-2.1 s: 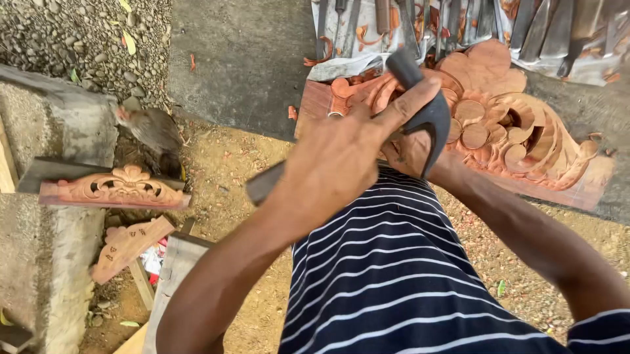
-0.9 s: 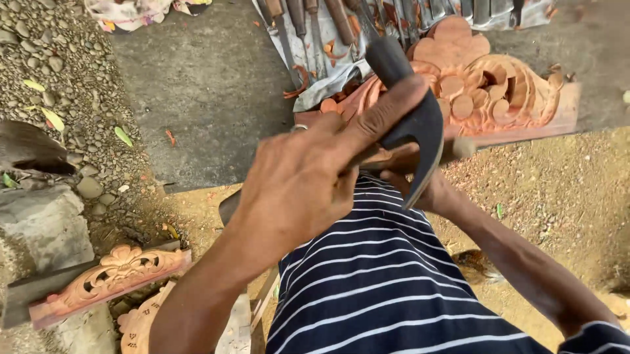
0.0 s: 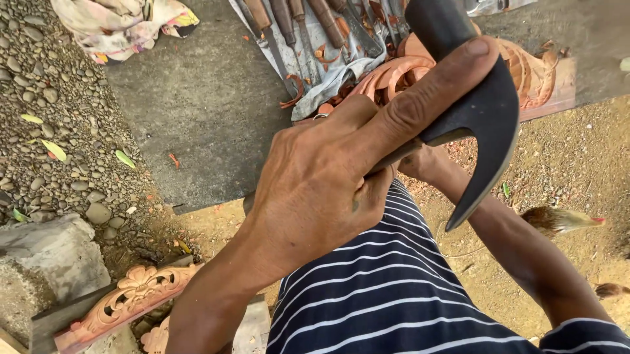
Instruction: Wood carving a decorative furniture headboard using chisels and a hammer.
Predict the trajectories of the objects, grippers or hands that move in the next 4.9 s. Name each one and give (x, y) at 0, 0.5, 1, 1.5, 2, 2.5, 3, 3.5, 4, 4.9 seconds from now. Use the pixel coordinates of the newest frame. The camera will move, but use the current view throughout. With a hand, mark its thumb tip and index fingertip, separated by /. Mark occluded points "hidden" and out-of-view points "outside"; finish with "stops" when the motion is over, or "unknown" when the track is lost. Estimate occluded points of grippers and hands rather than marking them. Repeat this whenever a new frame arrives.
black claw hammer: (433, 128) (472, 130) (392, 125) (216, 158) (204, 151) (200, 153) (191, 141) (199, 137) (201, 138) (207, 139)
chisel with brown wooden handle: (417, 115) (392, 137) (370, 158) (526, 37) outside outside outside stops
left hand: (385, 154)/(434, 91) (405, 151)/(471, 96) (354, 146)/(413, 94) (231, 166)/(206, 133) (219, 159)/(194, 134) (213, 159)/(186, 138) (204, 148)/(174, 126) (212, 137)/(176, 119) (212, 139)/(177, 119) (224, 143)/(192, 122)
right hand: (393, 153)/(388, 138) (383, 161)/(382, 142) (382, 145)/(384, 133) (512, 63)/(515, 54) outside outside (521, 18)/(512, 20) unknown

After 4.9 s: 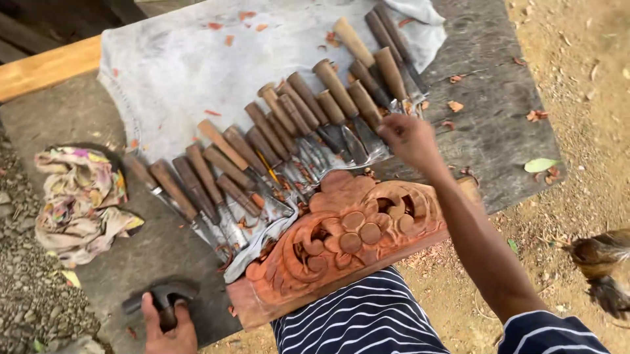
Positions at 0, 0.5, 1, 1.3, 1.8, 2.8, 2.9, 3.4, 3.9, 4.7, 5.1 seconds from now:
black claw hammer: (164, 307) (161, 331) outside outside (167, 346) outside outside outside outside outside (172, 344)
small chisel with short brown handle: (250, 206) (250, 206) (250, 206) (250, 206) (250, 206) (250, 206) (250, 206) (250, 206) (250, 206) (255, 190) (276, 170)
right hand: (381, 129)/(384, 123) (416, 104)/(414, 98) (409, 101)/(408, 96) (404, 102)/(398, 101) (410, 93)/(408, 90) (296, 174)/(294, 165) (291, 180)/(288, 170) (271, 183)/(268, 186) (250, 196)/(251, 195) (258, 213)/(257, 213) (264, 194)/(267, 185)

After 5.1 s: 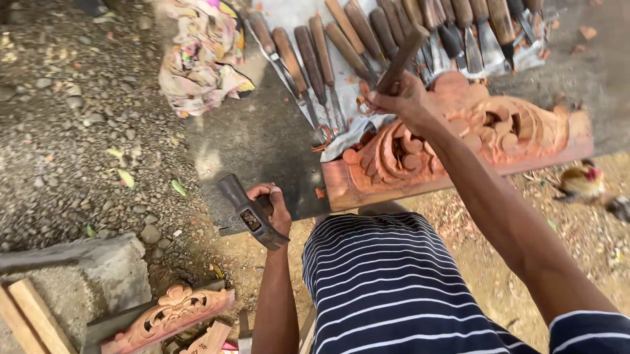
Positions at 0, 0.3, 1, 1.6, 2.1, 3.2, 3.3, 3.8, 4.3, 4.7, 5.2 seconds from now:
black claw hammer: (256, 212) (258, 206) (251, 194) (331, 167) (442, 176) (257, 165) (256, 171) (299, 157) (470, 98) (446, 144) (432, 121)
small chisel with short brown handle: (391, 77) (422, 100) (411, 164) (418, 164) hidden (458, 179) (453, 155) (405, 159) (398, 169) (394, 177) (464, 156)
left hand: (275, 189)/(269, 192) (277, 185)/(271, 187) (278, 180)/(269, 179) (347, 184)/(335, 154) (423, 182)/(445, 149) (258, 178)/(251, 142) (258, 178)/(254, 141) (306, 161)/(312, 129) (472, 113)/(497, 57) (439, 142)/(487, 97) (430, 149)/(450, 90)
right hand: (373, 97)/(379, 89) (399, 110)/(406, 102) (386, 177)/(402, 168) (399, 178)/(405, 170) (398, 175)/(408, 159) (432, 164)/(441, 163) (430, 164)/(435, 162) (402, 174)/(399, 162) (403, 164)/(397, 152) (394, 174)/(394, 157) (457, 169)/(458, 157)

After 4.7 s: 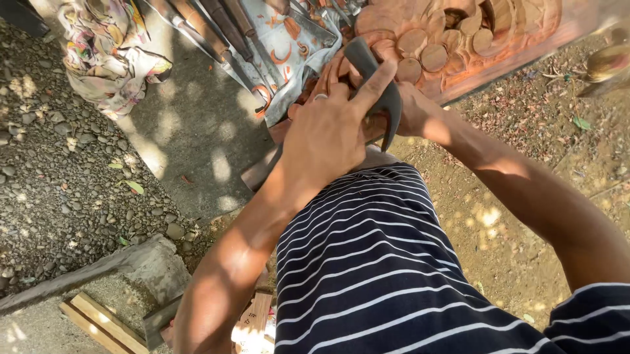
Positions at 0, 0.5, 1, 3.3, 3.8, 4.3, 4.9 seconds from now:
black claw hammer: (369, 113) (341, 91) (304, 155) (246, 177) (268, 190) (283, 181) (284, 175)
small chisel with short brown handle: (374, 126) (441, 79) (343, 177) hidden outside (317, 54) (317, 54)
left hand: (368, 106)/(390, 38) (358, 121)/(345, 44) (313, 154)/(283, 98) (254, 186)/(238, 167) (274, 186)/(251, 185) (291, 177)/(267, 177) (289, 173)/(267, 175)
right hand: (373, 123)/(366, 104) (435, 99)/(433, 84) (363, 180)/(340, 163) unknown

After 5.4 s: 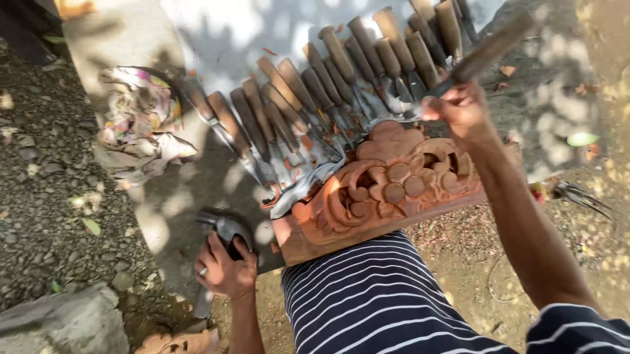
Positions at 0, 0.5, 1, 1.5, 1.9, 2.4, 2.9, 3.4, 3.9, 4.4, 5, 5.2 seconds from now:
black claw hammer: (226, 239) (228, 221) (204, 238) (193, 238) (243, 170) (309, 115) (225, 150) (231, 155) (307, 168) (317, 159) (313, 131) (320, 181)
wide gouge with long thick wooden handle: (468, 69) (360, 141) (285, 156) (286, 163) (289, 165) (300, 158) hidden hidden hidden hidden (311, 172) (315, 171)
left hand: (232, 235)/(210, 230) (238, 230)/(209, 218) (216, 238)/(207, 231) (215, 250)/(195, 234) (253, 205)/(174, 129) (281, 156)/(302, 98) (254, 178)/(279, 114) (253, 202)/(288, 140) (272, 216)/(310, 149) (290, 205)/(318, 143) (274, 184)/(281, 108) (292, 217)/(324, 160)
right hand: (429, 100)/(435, 93) (337, 173)/(340, 165) (293, 190)/(303, 177) (289, 199)/(293, 188) (291, 199)/(293, 187) (297, 188)/(291, 179) (314, 181)/(292, 165) (315, 190)/(297, 180) (306, 190)/(293, 185) (306, 189)/(299, 188) (315, 187)/(304, 185) (312, 187)/(303, 184)

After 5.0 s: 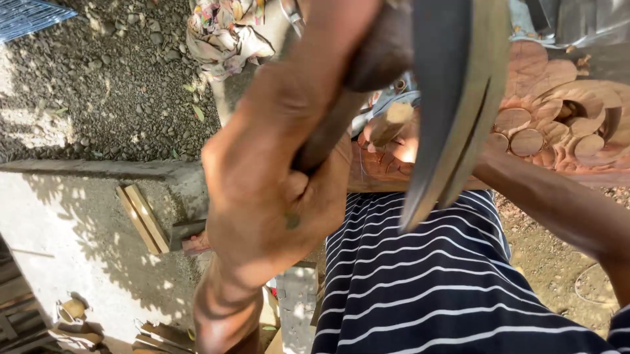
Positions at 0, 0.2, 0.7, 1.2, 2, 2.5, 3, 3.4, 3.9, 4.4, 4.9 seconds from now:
black claw hammer: (379, 69) (387, 136) (365, 131) (332, 139) (352, 135) (466, 101) (586, 96) (447, 119) (373, 120) (410, 103) (418, 98)
wide gouge with long thick wooden handle: (387, 128) (391, 127) (404, 125) (418, 123) (438, 108) hidden hidden hidden (471, 136) hidden hidden
left hand: (327, 127)/(340, 32) (349, 170)/(397, 113) (341, 169)/(367, 101) (311, 180)/(310, 107) (326, 172)/(335, 92) (398, 140)/(411, 80) (481, 131)/(563, 51) (386, 147)/(459, 90) (359, 160)/(365, 72) (361, 137)/(377, 66) (375, 125)/(362, 73)
right hand: (388, 144)/(376, 140) (384, 144)/(376, 139) (384, 154)/(376, 147) (392, 150)/(383, 137) (391, 152)/(390, 138) (415, 146)/(421, 127) (393, 162)/(400, 129) (397, 160)/(399, 135) (395, 143)/(401, 124) (415, 149)/(414, 148) (395, 147)/(404, 130)

